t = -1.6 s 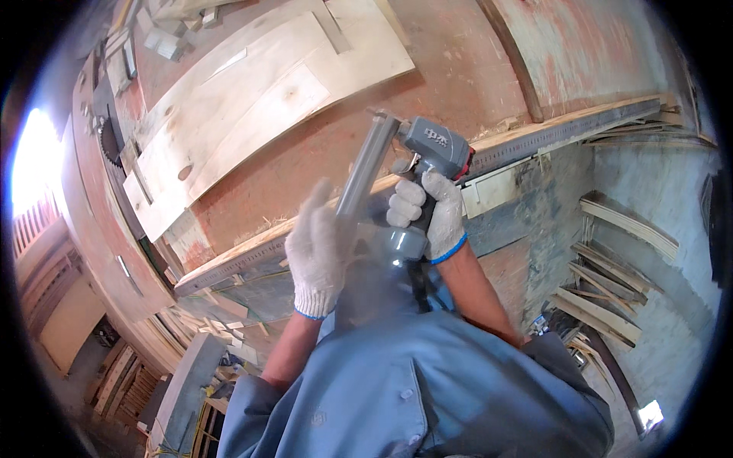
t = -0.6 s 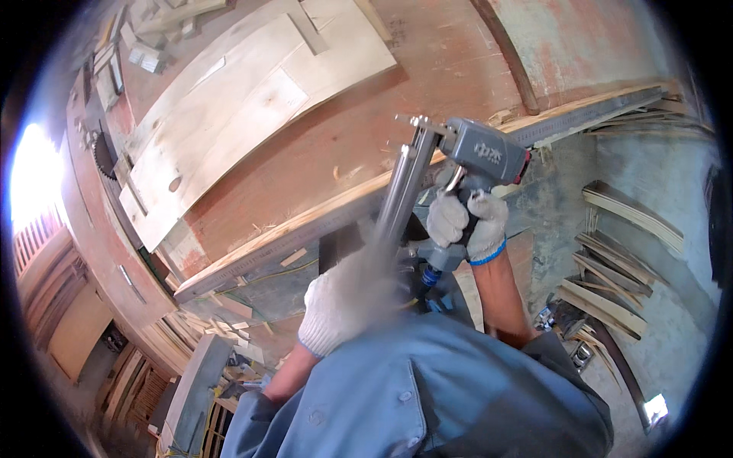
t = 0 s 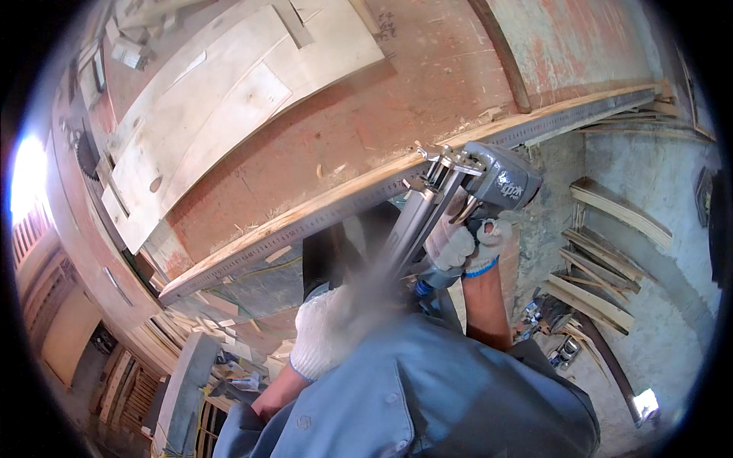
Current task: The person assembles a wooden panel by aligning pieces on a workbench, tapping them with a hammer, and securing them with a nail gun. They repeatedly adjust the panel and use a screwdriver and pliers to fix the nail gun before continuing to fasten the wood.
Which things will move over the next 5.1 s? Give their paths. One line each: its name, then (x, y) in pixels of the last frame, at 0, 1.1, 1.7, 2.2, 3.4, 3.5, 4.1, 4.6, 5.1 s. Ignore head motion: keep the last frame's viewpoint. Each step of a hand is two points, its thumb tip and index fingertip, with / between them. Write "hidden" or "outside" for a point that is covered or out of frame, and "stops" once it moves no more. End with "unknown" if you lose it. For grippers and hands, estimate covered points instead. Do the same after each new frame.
gray pneumatic nail gun: (458, 206) (405, 174) (402, 178) (424, 164) (438, 187) (444, 197) (446, 198) (423, 176) (407, 184)
left hand: (385, 315)/(366, 298) (336, 237)/(333, 238) (318, 240)/(316, 260) (302, 247)/(327, 277) (378, 281)/(371, 264) (383, 292)/(374, 271) (374, 298)/(369, 269) (340, 236)/(346, 218) (350, 250)/(336, 249)
right hand: (494, 234)/(445, 198) (428, 179)/(392, 171) (422, 180)/(391, 176) (443, 165)/(416, 156) (466, 205)/(430, 174) (467, 208)/(438, 180) (472, 215)/(446, 181) (452, 176)/(421, 167) (425, 196)/(396, 182)

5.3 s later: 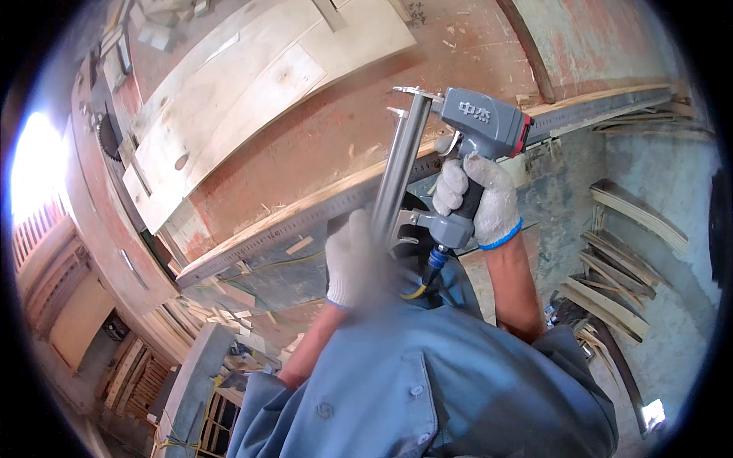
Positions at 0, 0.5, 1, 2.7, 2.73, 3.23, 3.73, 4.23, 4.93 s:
gray pneumatic nail gun: (447, 156) (434, 151) (401, 173) (439, 166) (439, 165) (487, 108) (327, 51) (341, 54) (344, 53)
wooden-handled hammer: (525, 40) (525, 40) (525, 40) (525, 40) (525, 40) (525, 40) outside (639, 113) (346, 167)
left hand: (377, 232)/(363, 229) (374, 223)/(345, 182) (346, 232)/(318, 198) (380, 223)/(387, 192) (392, 219)/(396, 190) (492, 146)/(475, 108) (272, 25)/(279, 19) (302, 34)/(300, 28) (277, 41)/(316, 20)
right hand: (472, 155)/(439, 147) (456, 132)/(435, 130) (418, 168)/(403, 164) (457, 204)/(440, 153) (458, 207)/(443, 149) (506, 128)/(482, 92) (510, 52)/(524, 50) (558, 174)/(557, 163) (342, 242)/(375, 231)

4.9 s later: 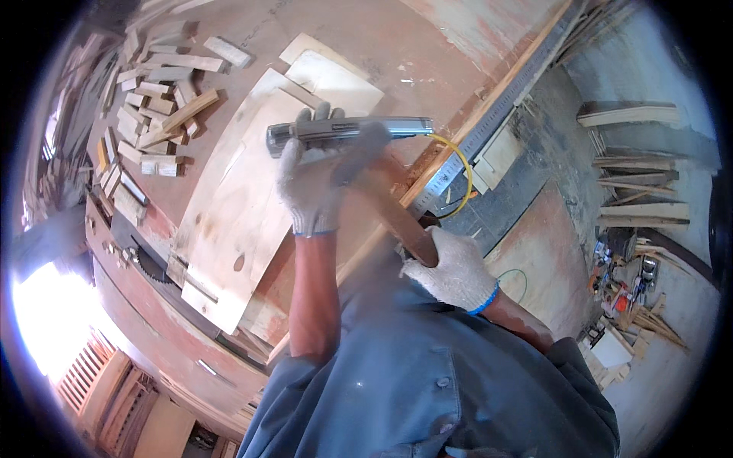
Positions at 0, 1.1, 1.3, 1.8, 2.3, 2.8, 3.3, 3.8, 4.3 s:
gray pneumatic nail gun: (341, 131) (357, 127) (364, 126) (377, 120) (379, 115) (379, 117) (374, 115) (381, 114) (382, 112)
wooden-handled hammer: (392, 212) (440, 169) (423, 183) (450, 173) (445, 171) (466, 165) (467, 170) (472, 164) (453, 170)
left hand: (289, 142)/(306, 112) (322, 142)/(327, 109) (333, 141)/(340, 111) (342, 137)/(346, 109) (360, 128)/(359, 100) (383, 132)/(369, 99) (368, 128)/(359, 101) (375, 125)/(384, 120) (367, 134)/(361, 103)
right hand: (405, 267)/(424, 249) (433, 228)/(447, 221) (434, 233)/(449, 225) (451, 219)/(465, 215) (445, 222)/(460, 214) (455, 213)/(466, 209) (463, 206)/(474, 205) (458, 203)/(469, 202) (456, 215)/(469, 209)

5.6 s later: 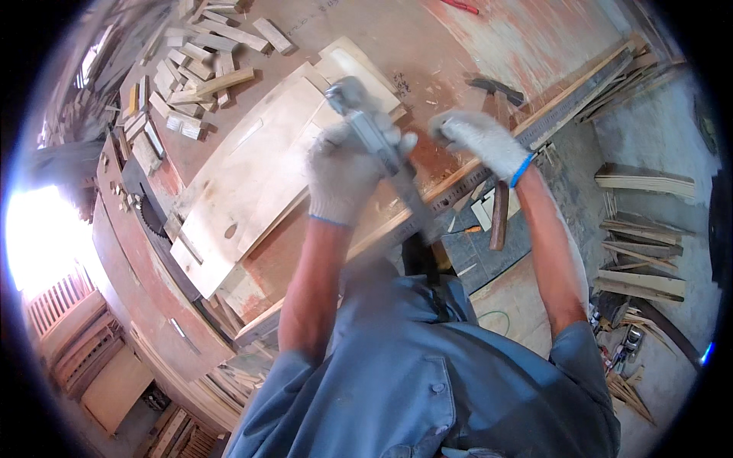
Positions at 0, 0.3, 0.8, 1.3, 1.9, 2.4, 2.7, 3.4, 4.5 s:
gray pneumatic nail gun: (376, 143) (373, 171) (457, 206) (457, 235) (458, 211) (447, 219) (449, 218) (455, 224) (448, 207)
left hand: (341, 127)/(374, 102) (346, 141)/(392, 132) (403, 232)/(411, 221) (415, 253)/(412, 236) (357, 242)/(363, 234) (391, 250)/(389, 237) (388, 251)/(389, 242) (387, 275)/(388, 252) (424, 247)/(415, 220)
right hand: (446, 129)/(436, 127) (429, 167)/(396, 163) (466, 226)/(460, 208) (479, 254)/(449, 233) (486, 222)/(452, 203) (467, 237)/(439, 220) (467, 231)/(442, 219) (478, 239)/(444, 218) (448, 222)/(447, 189)

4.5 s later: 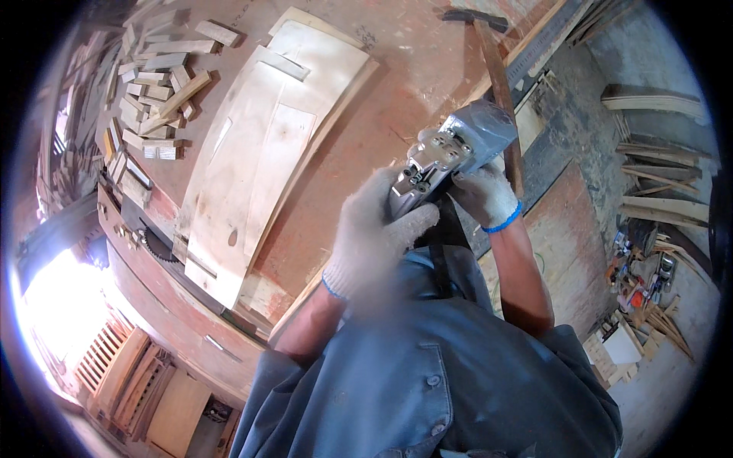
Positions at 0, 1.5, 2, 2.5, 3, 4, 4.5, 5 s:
gray pneumatic nail gun: (449, 158) (333, 181) (336, 181) (334, 189) (321, 201) (311, 155) hidden hidden
left hand: (429, 212)/(413, 181) (341, 207)/(323, 203) (339, 212)/(320, 212) (340, 213)/(319, 204) (327, 230)/(308, 217) (409, 146)/(395, 112) unknown
right hand: (453, 175)/(445, 138) (472, 139)/(460, 135) (417, 90)/(411, 83) (345, 180)/(319, 161) (337, 183)/(326, 156) (473, 245)/(475, 244) (476, 185)/(478, 189) (470, 177)/(474, 181)

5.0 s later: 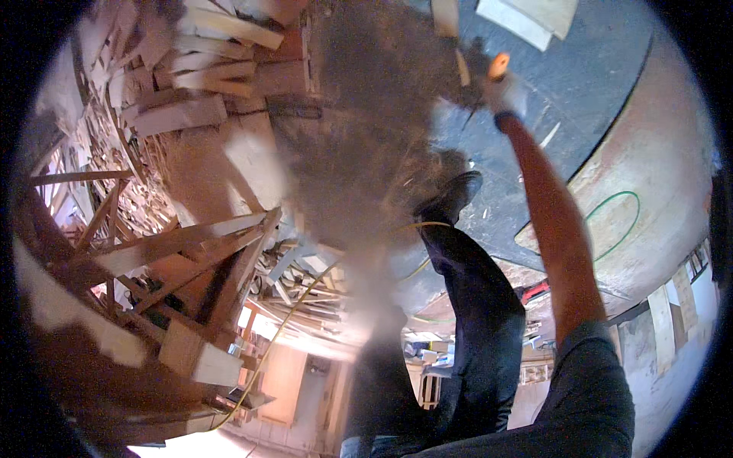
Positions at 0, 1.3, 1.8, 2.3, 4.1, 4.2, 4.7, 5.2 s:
gray pneumatic nail gun: hidden (111, 437) (102, 389) (100, 389) (99, 394) (99, 395) (98, 392) (102, 384)
orange-handled screwdriver: (495, 73) hidden hidden hidden hidden hidden hidden outside

